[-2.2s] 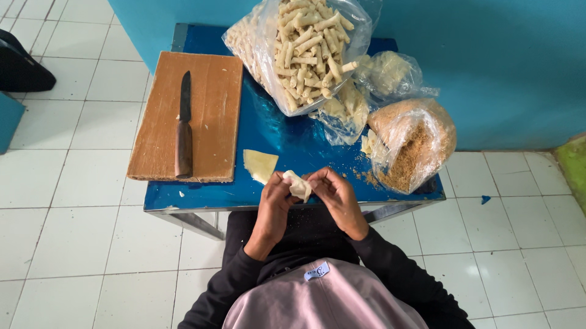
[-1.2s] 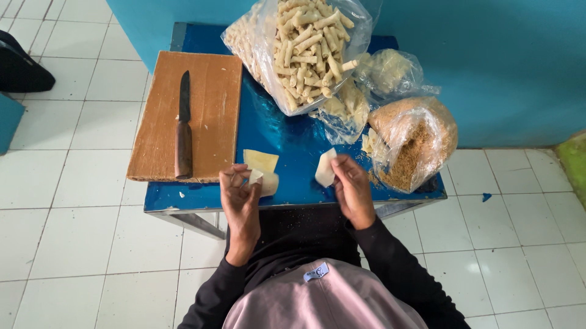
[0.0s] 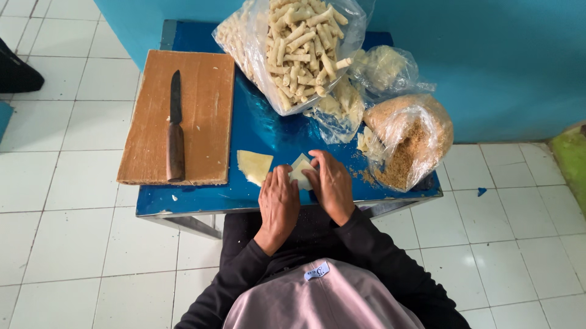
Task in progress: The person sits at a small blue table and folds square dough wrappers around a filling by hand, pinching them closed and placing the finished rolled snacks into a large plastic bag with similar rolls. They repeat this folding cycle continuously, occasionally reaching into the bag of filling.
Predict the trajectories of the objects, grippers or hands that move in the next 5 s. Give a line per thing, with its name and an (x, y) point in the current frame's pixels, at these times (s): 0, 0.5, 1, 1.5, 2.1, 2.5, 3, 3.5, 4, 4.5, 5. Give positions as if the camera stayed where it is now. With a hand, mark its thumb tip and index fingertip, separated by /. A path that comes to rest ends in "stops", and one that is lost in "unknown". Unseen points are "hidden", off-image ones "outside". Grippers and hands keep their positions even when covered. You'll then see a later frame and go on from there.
left hand: (294, 182)/(290, 170) (293, 182)/(291, 162) (294, 183)/(291, 163) (296, 184)/(296, 169) (296, 185)/(295, 171) (292, 185)/(292, 171) (289, 182)/(292, 168) (292, 185)/(287, 161) (292, 183)/(288, 159) (297, 184)/(295, 157) (292, 183)/(290, 157)
right hand: (303, 170)/(311, 153) (352, 117)/(346, 115) (355, 124)/(343, 130) (325, 172)/(301, 162) (334, 157)/(307, 147) (387, 170)/(369, 157) (403, 170)/(395, 167) (388, 174)/(391, 173) (341, 167)/(344, 173) (331, 190)/(308, 179) (341, 178)/(339, 168)

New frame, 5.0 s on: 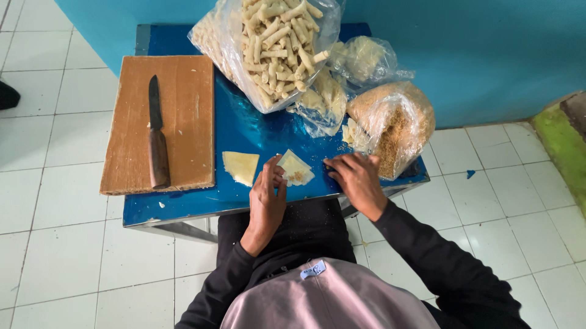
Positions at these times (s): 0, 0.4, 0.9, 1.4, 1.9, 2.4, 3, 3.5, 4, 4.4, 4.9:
thin pale dough wrapper: (295, 170) (295, 170) (295, 170) (295, 170) (293, 169) (294, 168) (292, 167) (291, 167) (288, 163) (288, 154) hidden
left hand: (282, 180)/(278, 155) (284, 180)/(277, 154) (293, 186)/(287, 155) (290, 183)/(288, 155) (297, 189)/(294, 169) (287, 168)/(289, 167) (288, 168)/(289, 167) (285, 164)/(286, 163) (283, 170)/(280, 161) (283, 172)/(274, 164) (279, 165)/(277, 163)
right hand: (331, 171)/(328, 162) (297, 174)/(297, 172) (323, 174)/(314, 167) (309, 175)/(307, 171) (304, 174)/(304, 171) (301, 170)/(296, 166) (296, 174)/(298, 171) (295, 171)/(296, 166) (307, 172)/(293, 159) (293, 156)/(284, 136) (342, 2)/outside

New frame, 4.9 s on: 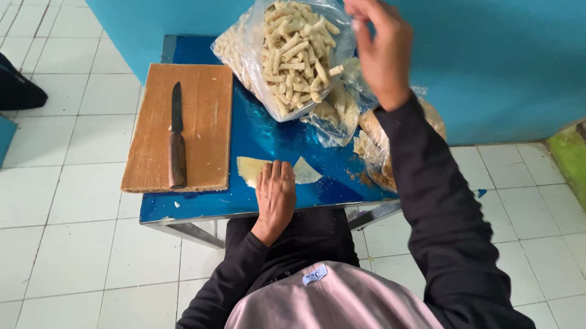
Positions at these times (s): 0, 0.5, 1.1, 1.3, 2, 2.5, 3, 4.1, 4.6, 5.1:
left hand: (289, 173)/(287, 171) (288, 176)/(289, 168) (286, 175)/(286, 163) (290, 174)/(287, 160) (295, 179)/(296, 165) (295, 180)/(298, 170) (302, 189)/(301, 171) (297, 172)/(296, 169) (296, 170)/(295, 165) (281, 166)/(286, 154)
right hand: (358, 20)/(353, 9) (396, 160)/(401, 164) (380, 158)/(383, 164) (310, 170)/(312, 168) (337, 184)/(315, 175) (317, 177)/(319, 176) (309, 179)/(310, 175) (303, 174)/(305, 173) (304, 170)/(306, 167) (315, 168)/(302, 161)

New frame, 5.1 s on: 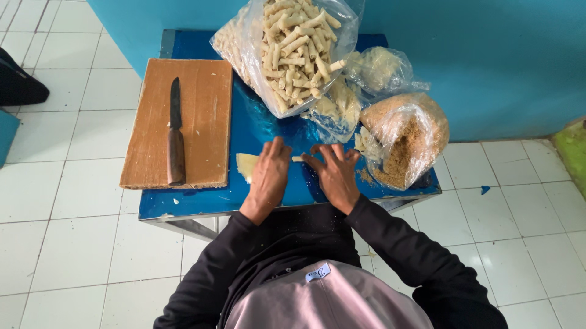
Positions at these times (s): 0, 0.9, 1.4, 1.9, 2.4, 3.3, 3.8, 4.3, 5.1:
stack of yellow dough wrappers: (248, 166) (266, 162) (296, 163) (291, 167) (290, 166) (283, 170) (266, 170) (278, 169) (267, 171)
thin pale dough wrapper: hidden hidden hidden hidden hidden (298, 167) (290, 155) (293, 150) (293, 150)
left hand: (281, 163)/(287, 150) (259, 158)/(252, 147) (291, 157)/(290, 155) (293, 167)/(287, 158) (287, 168)/(287, 158) (272, 170)/(276, 166) (258, 171)/(258, 172) (271, 170)/(273, 170) (259, 171)/(259, 168)
right hand: (316, 164)/(303, 157) (324, 56)/(328, 39) (311, 168)/(311, 152) (300, 165)/(298, 163) (296, 167)/(296, 163) (308, 154)/(303, 156) (293, 164)/(292, 155) (288, 170)/(286, 166) (318, 150)/(316, 150)

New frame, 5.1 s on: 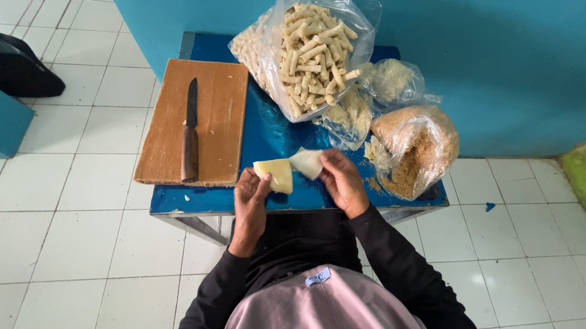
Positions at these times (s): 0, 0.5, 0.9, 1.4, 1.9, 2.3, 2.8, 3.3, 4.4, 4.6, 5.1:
stack of yellow dough wrappers: (275, 175) (268, 175) (276, 175) (272, 177) (265, 175) (257, 173) stops
thin pale dough wrapper: hidden hidden hidden (309, 161) (302, 172) stops
left hand: (267, 173)/(267, 171) (264, 177)/(262, 174) (277, 178)/(272, 177) (265, 172)/(256, 170) (267, 182)/(268, 162) (302, 197)/(300, 181) stops
right hand: (326, 157)/(324, 156) (306, 180)/(303, 169) (289, 193)/(293, 174) (323, 158)/(321, 156) (309, 187)/(304, 180) (365, 137)/(350, 134) (365, 109)/(364, 112) (367, 113)/(348, 114) (332, 165)/(304, 157) (331, 166)/(299, 158) (341, 165)/(317, 152)

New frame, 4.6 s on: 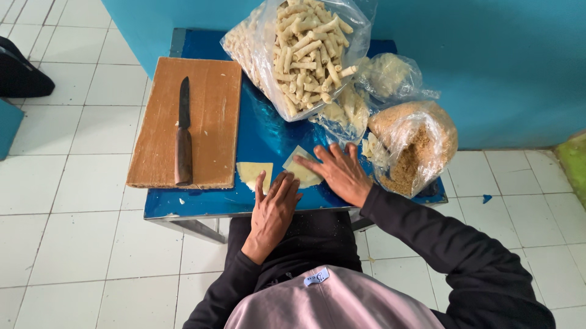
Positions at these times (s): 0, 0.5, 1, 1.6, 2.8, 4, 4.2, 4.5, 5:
left hand: (299, 194)/(296, 181) (298, 195)/(296, 181) (288, 183)/(277, 173) (288, 177)/(287, 175) (285, 181)/(287, 166) (301, 191)/(300, 175) (296, 175)/(298, 172) stops
right hand: (329, 163)/(296, 156) (339, 162)/(314, 149) (402, 169)/(398, 164) (397, 169)/(397, 171) (331, 187)/(318, 178) (311, 175)/(312, 173) (308, 169)/(311, 168) (304, 178)/(302, 172) (303, 179)/(303, 172)

